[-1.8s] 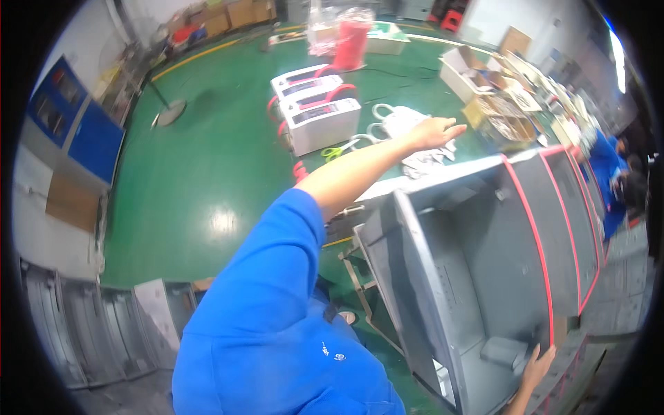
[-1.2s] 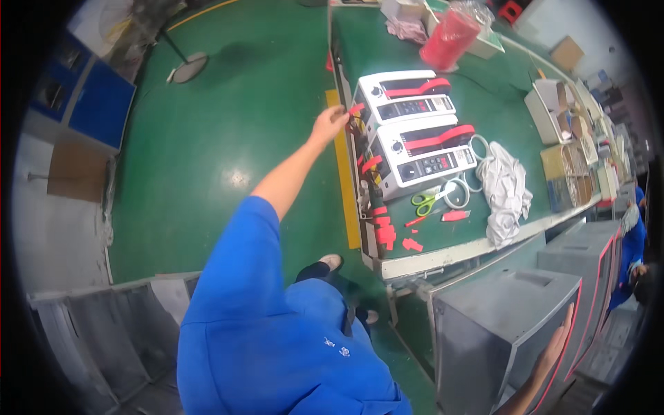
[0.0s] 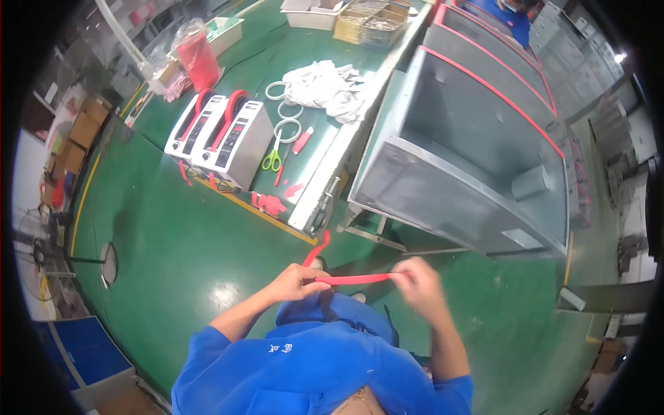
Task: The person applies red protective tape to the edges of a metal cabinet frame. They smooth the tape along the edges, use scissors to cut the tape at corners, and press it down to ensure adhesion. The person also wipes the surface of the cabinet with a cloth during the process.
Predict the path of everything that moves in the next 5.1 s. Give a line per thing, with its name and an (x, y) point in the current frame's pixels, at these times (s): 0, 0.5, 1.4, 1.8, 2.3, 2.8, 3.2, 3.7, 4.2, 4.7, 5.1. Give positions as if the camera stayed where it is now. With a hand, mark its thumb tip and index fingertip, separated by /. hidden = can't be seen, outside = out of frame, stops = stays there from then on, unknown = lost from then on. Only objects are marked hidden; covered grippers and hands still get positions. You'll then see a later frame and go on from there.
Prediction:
long red tape strip: (337, 280) (475, 308) (584, 213) (575, 216) (576, 217) (557, 231) (553, 229) stops
left hand: (326, 286)/(330, 279) (350, 277)/(349, 269) (363, 116)/(360, 118) (355, 109)/(353, 110) (357, 92)/(356, 95) (349, 108)/(345, 113) (348, 110)/(345, 115) (349, 113)/(348, 115) stops
right hand: (395, 275)/(399, 274) (518, 310)/(517, 311) (575, 249)/(574, 251) (573, 249)/(569, 250) (579, 245)/(576, 246) (565, 252)/(563, 252) stops

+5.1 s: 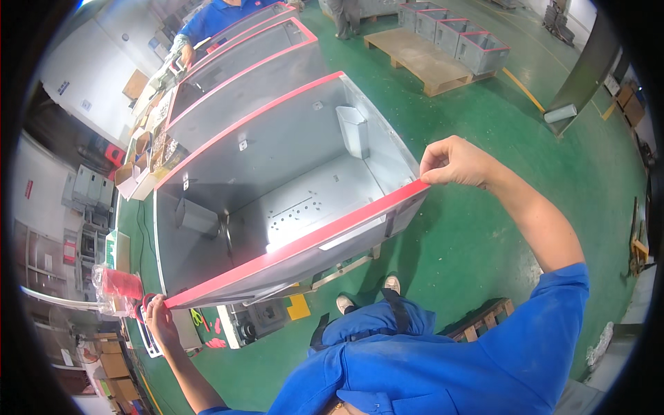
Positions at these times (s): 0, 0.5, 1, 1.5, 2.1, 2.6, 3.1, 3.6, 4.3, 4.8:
gray metal cabinet box: (289, 194) (289, 194) (289, 194) (289, 194) (289, 194) (289, 194) (289, 194) (285, 205) (279, 206) (278, 206)
long red tape strip: (301, 244) (299, 245) (299, 245) (298, 247) (291, 248) (286, 252) (276, 255) (261, 262) (238, 269) (227, 277)
left hand: (157, 300)/(160, 298) (158, 301)/(160, 299) (158, 300)/(159, 299) (160, 298)/(160, 296) (160, 300)/(161, 298) (163, 300)/(164, 301) (167, 300)/(167, 301) (170, 299)/(169, 300) stops
right hand: (427, 180)/(428, 178) (427, 180)/(428, 177) (428, 180)/(429, 177) (437, 174)/(431, 169) (426, 173)/(426, 165) (430, 171)/(429, 162) (435, 168)/(432, 160) (352, 243)/(332, 215) (339, 247)/(314, 226) (275, 281)/(245, 259)

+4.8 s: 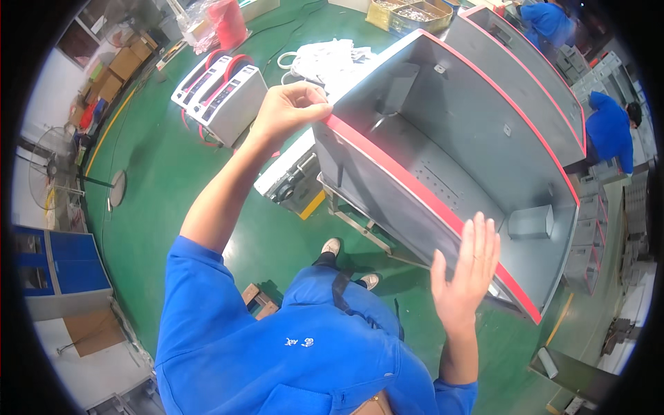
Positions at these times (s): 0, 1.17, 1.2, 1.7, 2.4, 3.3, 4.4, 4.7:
gray metal cabinet box: (444, 171) (454, 171) (454, 169) (453, 162) (458, 169) (508, 189) (433, 141) (437, 150)
long red tape strip: (431, 200) (420, 190) (419, 189) (416, 185) (440, 213) (502, 256) (514, 256) (514, 256)
left hand: (329, 110)/(321, 113) (338, 114)/(332, 115) (338, 115)/(332, 116) (340, 122)/(338, 110) (317, 133)/(330, 115) (364, 134)/(376, 127) (271, 195)/(281, 190) (255, 190)/(263, 185)

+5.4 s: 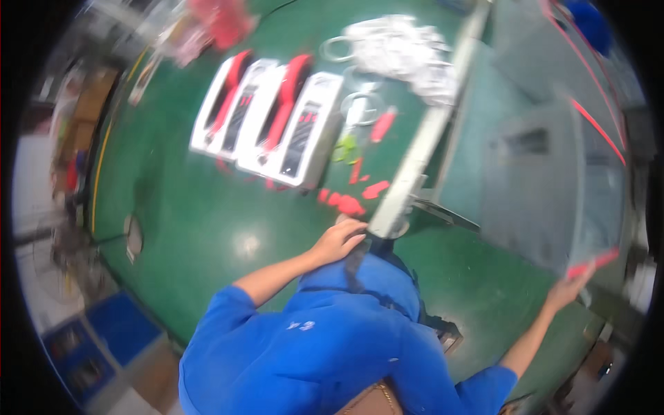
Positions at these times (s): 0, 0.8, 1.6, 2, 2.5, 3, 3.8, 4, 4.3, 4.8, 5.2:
gray metal cabinet box: (550, 192) (567, 185) stops
short red tape strip: (272, 185) (270, 185) (421, 260) (537, 263) (592, 218) (589, 193) (579, 191) stops
left hand: (360, 237)/(365, 226) (275, 190)/(271, 190) (366, 245)/(368, 237) (467, 177)/(466, 170) (561, 105)/(556, 99) (570, 87)/(564, 85) (565, 91)/(558, 87) stops
right hand: (576, 273)/(592, 261) (444, 254)/(448, 233) (470, 272)/(471, 273) (546, 309)/(550, 308) (576, 296)/(577, 294) (577, 276)/(573, 277) (564, 268)/(560, 271) stops

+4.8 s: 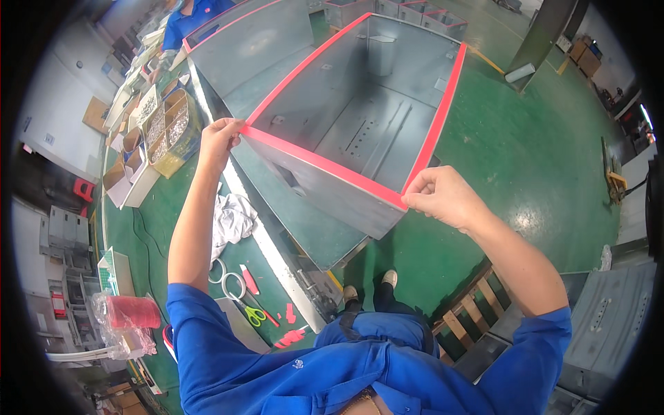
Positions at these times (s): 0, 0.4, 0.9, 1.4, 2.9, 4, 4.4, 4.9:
gray metal cabinet box: (350, 127) (350, 127) (350, 127) (350, 127) (350, 127) (350, 127) (358, 135) (359, 116)
left hand: (242, 121)/(241, 124) (243, 121)/(241, 124) (243, 122)/(242, 125) (242, 121)/(241, 126) (250, 123)/(251, 124) (254, 124)/(252, 125) (235, 120)/(247, 120) (223, 131)/(238, 133)
right hand: (408, 199)/(414, 203) (408, 200)/(415, 203) (417, 199)/(420, 188) (418, 211)/(411, 195) (431, 218)/(414, 198) (430, 218)/(414, 198) (431, 217)/(414, 197) (411, 218)/(401, 215)

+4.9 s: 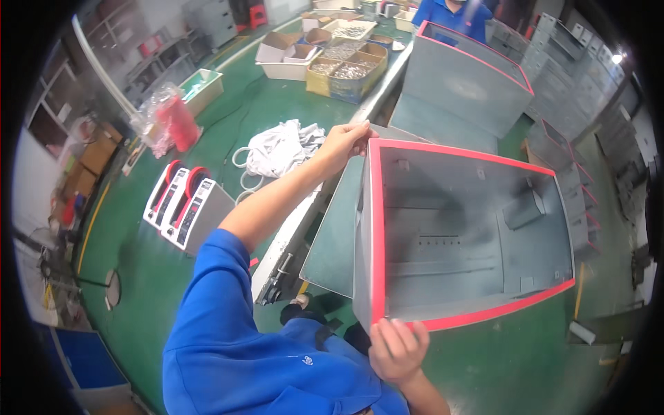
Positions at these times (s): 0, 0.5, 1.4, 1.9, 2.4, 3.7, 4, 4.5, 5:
gray metal cabinet box: (456, 233) (458, 229) (450, 229) (447, 240) (457, 233) (437, 236) (422, 242) (445, 240) (446, 244)
long red tape strip: (498, 310) (510, 306) (498, 305) (492, 314) (500, 318) (455, 324) (432, 335) (455, 318) (515, 261)
short red tape strip: (378, 228) (377, 232) (380, 231) (379, 240) (386, 256) (382, 242) (381, 225) (391, 227) (383, 217)
left hand: (367, 123)/(375, 137) (372, 138)/(372, 143) (379, 149)/(377, 131) (378, 294)/(394, 259) (391, 232)/(397, 205) (370, 344)/(397, 341) (358, 348)/(384, 356) (352, 180)/(359, 167) (372, 157)/(378, 146)
right hand: (377, 339)/(375, 330) (390, 341)/(382, 333) (395, 340)/(386, 331) (400, 337)/(388, 330) (396, 334)/(386, 329) (343, 201)/(341, 172) (359, 135)/(362, 118) (389, 147)/(385, 139) (387, 153)/(384, 143)

